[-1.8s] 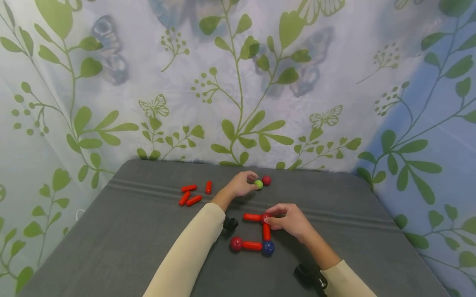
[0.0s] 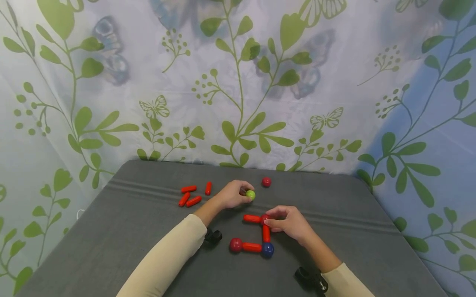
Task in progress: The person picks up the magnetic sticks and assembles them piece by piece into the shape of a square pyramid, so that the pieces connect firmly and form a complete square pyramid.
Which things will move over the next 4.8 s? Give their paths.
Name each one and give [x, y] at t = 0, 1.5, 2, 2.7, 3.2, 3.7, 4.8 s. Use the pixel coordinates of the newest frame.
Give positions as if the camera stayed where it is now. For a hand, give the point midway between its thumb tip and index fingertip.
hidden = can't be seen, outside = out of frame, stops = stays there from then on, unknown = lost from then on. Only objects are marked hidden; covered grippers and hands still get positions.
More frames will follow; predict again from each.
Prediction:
green magnetic ball: [251, 195] [239, 217] stops
left hand: [256, 197] [242, 220] [238, 219] [209, 205] [193, 202] [187, 202] [200, 205]
right hand: [268, 220] [268, 221] [269, 221] [268, 222] [269, 221] [272, 221] [268, 233]

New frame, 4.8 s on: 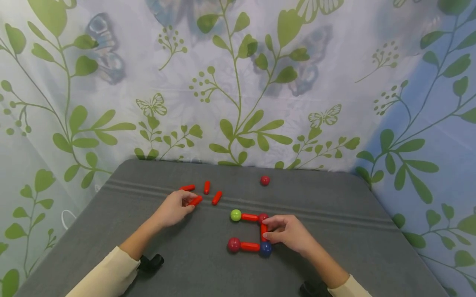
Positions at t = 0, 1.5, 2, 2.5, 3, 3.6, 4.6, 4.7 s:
red magnetic stick: [191, 201] [232, 227] stops
left hand: [199, 204] [236, 226] [238, 228] [238, 228] [238, 229] [235, 229] [197, 198] [198, 199]
right hand: [266, 231] [266, 231] [266, 231] [266, 231] [266, 231] [267, 232] [269, 243] [268, 245]

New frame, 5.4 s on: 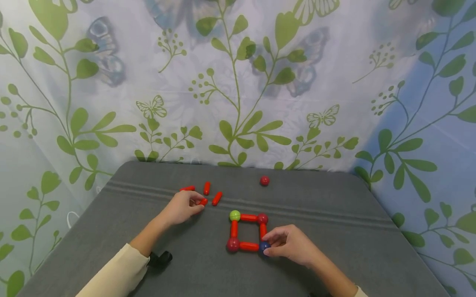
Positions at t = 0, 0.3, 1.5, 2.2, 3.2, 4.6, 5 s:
green magnetic ball: [235, 216] [235, 216] [235, 216] [235, 216] [231, 222] [235, 236] [235, 236]
blue magnetic ball: [265, 247] [264, 247] [263, 245] [263, 244] [271, 219] [267, 215] [267, 215]
dark red magnetic ball: [233, 245] [233, 245] [233, 245] [233, 245] [254, 242] [265, 243] [265, 243]
dark red magnetic ball: [263, 219] [263, 219] [263, 219] [263, 219] [248, 205] [240, 211] [240, 211]
red magnetic stick: [249, 218] [249, 218] [249, 218] [249, 218] [241, 212] [238, 222] [238, 222]
red magnetic stick: [263, 231] [263, 231] [263, 231] [263, 231] [258, 212] [254, 213] [254, 213]
red magnetic stick: [248, 246] [248, 246] [248, 246] [248, 246] [264, 229] [266, 223] [266, 223]
red magnetic stick: [234, 229] [234, 229] hidden hidden [242, 231] [251, 240] [251, 240]
red magnetic stick: [202, 202] [214, 208] [232, 230] [232, 232] [256, 233] [267, 235] [267, 235]
left hand: [207, 205] [218, 210] [237, 232] [236, 235] [237, 225] [198, 186] [193, 188]
right hand: [268, 248] [267, 249] [266, 246] [266, 246] [275, 230] [268, 244] [269, 244]

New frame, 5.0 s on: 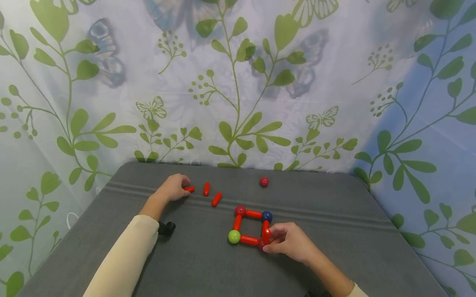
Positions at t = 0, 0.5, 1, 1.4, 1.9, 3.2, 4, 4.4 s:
green magnetic ball: [234, 237] [234, 237] [234, 237] [234, 237] [234, 237] [234, 237] [254, 239] [262, 241]
blue magnetic ball: [267, 216] [267, 216] [267, 216] [267, 216] [267, 216] [267, 216] [253, 201] [236, 207]
dark red magnetic ball: [265, 243] [265, 243] [265, 243] [265, 243] [265, 243] [265, 243] [273, 220] [263, 213]
dark red magnetic ball: [240, 212] [240, 212] [240, 212] [240, 212] [240, 212] [240, 212] [234, 218] [231, 232]
red magnetic stick: [238, 223] [238, 223] [238, 223] [238, 223] [238, 223] hidden [243, 227] [246, 236]
red magnetic stick: [254, 214] [254, 214] [254, 214] [254, 214] [254, 214] [254, 214] [244, 209] [235, 216]
red magnetic stick: [266, 224] [266, 224] [266, 224] [266, 224] [266, 224] [266, 224] [261, 210] [250, 210]
red magnetic stick: [250, 240] [250, 240] [250, 240] [250, 240] [250, 240] [250, 240] [265, 228] [262, 221]
red magnetic stick: [266, 236] [266, 236] [266, 236] [266, 236] [266, 236] [266, 236] [275, 213] [265, 205]
red magnetic stick: [190, 190] [191, 189] [193, 190] [206, 193] [222, 204] [236, 227] [256, 229] [263, 231]
left hand: [193, 188] [194, 191] [196, 192] [210, 196] [226, 207] [240, 230] [238, 222] [236, 235]
right hand: [268, 245] [268, 245] [268, 245] [268, 245] [268, 245] [269, 243] [281, 224] [271, 236]

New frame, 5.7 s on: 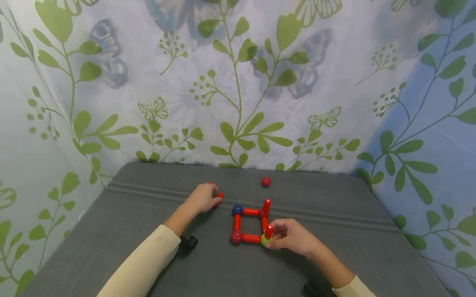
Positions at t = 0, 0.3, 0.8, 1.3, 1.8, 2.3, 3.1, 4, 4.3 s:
green magnetic ball: [266, 240] [266, 240] [266, 240] [266, 240] [266, 240] [266, 240] [266, 240] [269, 215] [265, 211]
blue magnetic ball: [237, 210] [237, 210] [237, 210] [237, 210] [237, 210] [237, 210] [237, 210] [232, 215] [232, 224]
dark red magnetic ball: [265, 214] [265, 214] [265, 214] [265, 214] [265, 214] [265, 214] [265, 214] [248, 201] [240, 204]
dark red magnetic ball: [236, 238] [236, 238] [236, 238] [236, 238] [236, 238] [236, 238] [236, 238] [252, 235] [258, 237]
red magnetic stick: [251, 238] [251, 238] [251, 238] [251, 238] [251, 238] [251, 238] [251, 238] [261, 224] [263, 219]
red magnetic stick: [237, 224] [237, 224] [237, 224] [237, 224] [237, 224] [237, 224] hidden [241, 224] [245, 230]
red magnetic stick: [251, 212] [251, 212] [251, 212] [251, 212] [251, 212] [251, 212] [251, 212] [241, 207] [237, 213]
red magnetic stick: [264, 223] [264, 223] [264, 223] [264, 223] [264, 223] [264, 223] [264, 223] [258, 207] [252, 206]
red magnetic stick: [266, 205] [266, 205] [266, 205] [266, 205] [266, 205] [266, 205] [266, 205] [250, 192] [241, 195]
red magnetic stick: [269, 232] [269, 232] [269, 232] [269, 232] [269, 232] [269, 232] [269, 232] [271, 207] [267, 202]
red magnetic stick: [220, 196] [220, 195] [220, 198] [220, 202] [225, 207] [231, 213] [237, 224] [253, 225] [260, 227]
left hand: [223, 197] [223, 195] [223, 200] [226, 202] [230, 207] [236, 215] [242, 225] [236, 217] [237, 227]
right hand: [270, 242] [270, 241] [270, 241] [270, 243] [271, 244] [270, 242] [270, 240] [277, 225] [267, 235]

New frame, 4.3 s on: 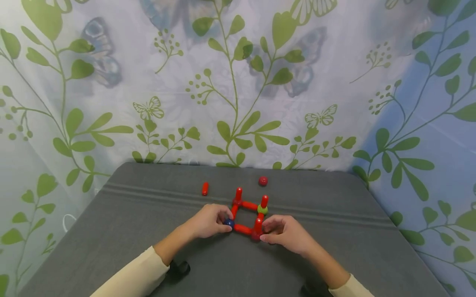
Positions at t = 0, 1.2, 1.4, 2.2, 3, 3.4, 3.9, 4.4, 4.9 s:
red magnetic stick: [205, 189] [205, 189] [205, 189] [206, 185] [209, 198] [223, 207] [230, 215] [233, 220] [235, 220]
left hand: [235, 226] [213, 195] [208, 191] [212, 188] [214, 195] [228, 205] [233, 214] [237, 218] [239, 221]

